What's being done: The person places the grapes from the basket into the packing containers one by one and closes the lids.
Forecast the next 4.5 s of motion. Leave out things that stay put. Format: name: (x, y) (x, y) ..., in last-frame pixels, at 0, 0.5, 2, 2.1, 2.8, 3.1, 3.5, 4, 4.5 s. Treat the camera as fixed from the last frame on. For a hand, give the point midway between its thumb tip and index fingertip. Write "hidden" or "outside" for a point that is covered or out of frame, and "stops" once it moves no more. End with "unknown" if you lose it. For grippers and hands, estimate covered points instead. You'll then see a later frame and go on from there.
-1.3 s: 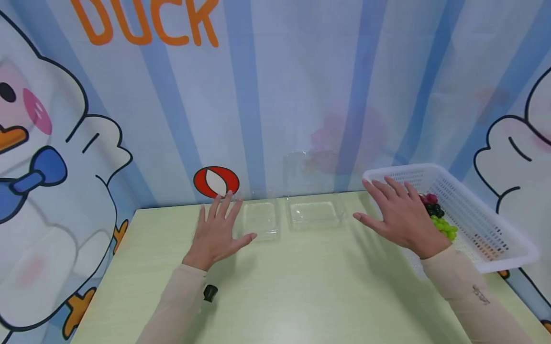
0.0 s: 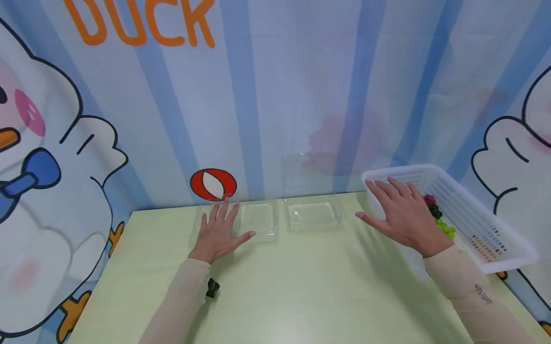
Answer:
right hand: (357, 199) (360, 197) (375, 189) (378, 187) (390, 185) (391, 185) (392, 185) (395, 186) (398, 187)

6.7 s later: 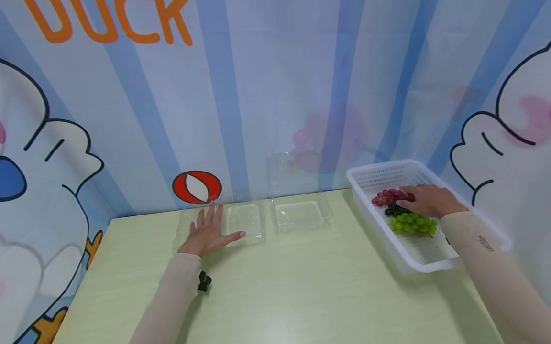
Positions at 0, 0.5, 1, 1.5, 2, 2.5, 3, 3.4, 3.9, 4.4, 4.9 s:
right hand: (390, 196) (392, 198) (394, 203) (396, 204) (394, 203) (395, 204) stops

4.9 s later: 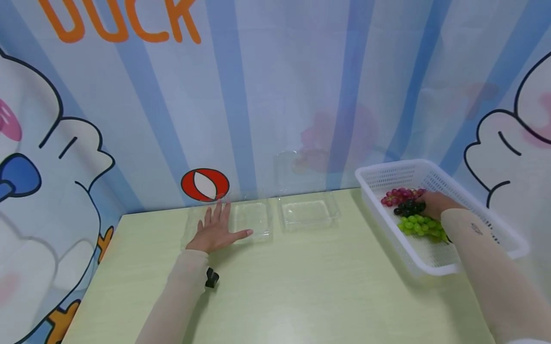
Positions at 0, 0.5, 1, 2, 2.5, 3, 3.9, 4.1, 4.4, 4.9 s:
black grape bunch: (410, 208) (410, 207) (412, 207) (415, 201) (412, 191) (404, 184) (388, 177) (384, 176) (378, 176) (368, 177)
right hand: (405, 208) (407, 206) (408, 205) (408, 200) (405, 191) (397, 185) (381, 178) (377, 177) (372, 178) (362, 177)

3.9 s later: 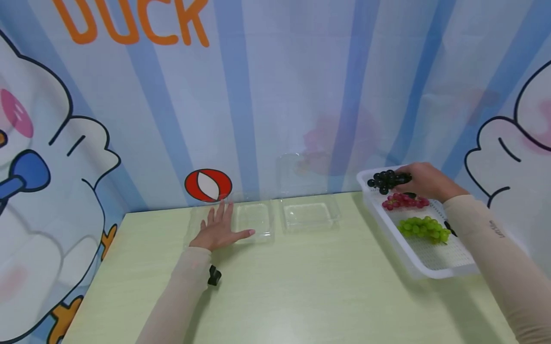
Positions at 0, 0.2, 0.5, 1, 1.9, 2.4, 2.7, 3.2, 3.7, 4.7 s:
black grape bunch: (389, 181) (385, 180) (380, 180) (370, 180) (371, 182) (367, 182) (365, 182) (363, 182) (355, 183) (335, 185)
right hand: (383, 182) (378, 181) (373, 181) (363, 180) (364, 182) (361, 183) (359, 183) (358, 183) (350, 183) (331, 185)

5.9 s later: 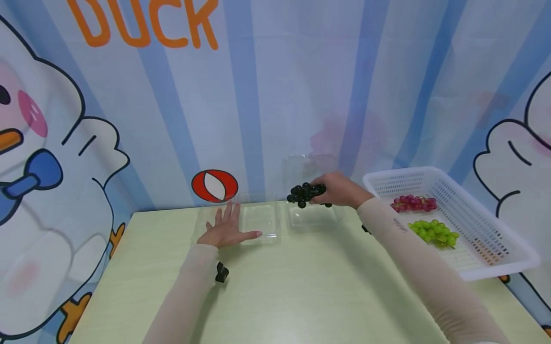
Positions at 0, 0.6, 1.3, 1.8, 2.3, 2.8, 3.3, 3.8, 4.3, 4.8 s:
black grape bunch: (307, 193) (292, 198) (281, 204) (271, 209) (266, 214) (260, 218) (257, 217) (252, 220) stops
right hand: (306, 194) (292, 198) (282, 204) (274, 207) (270, 212) (266, 217) (263, 217) (258, 217) stops

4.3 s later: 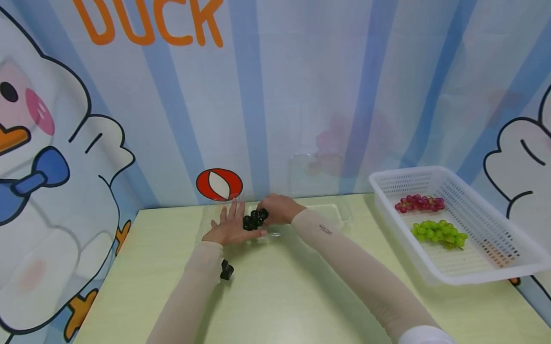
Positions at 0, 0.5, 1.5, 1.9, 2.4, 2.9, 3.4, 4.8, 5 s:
right hand: (262, 217) (261, 217) (261, 209) (260, 208) (256, 209) (262, 208) (263, 211) (271, 205) (276, 202)

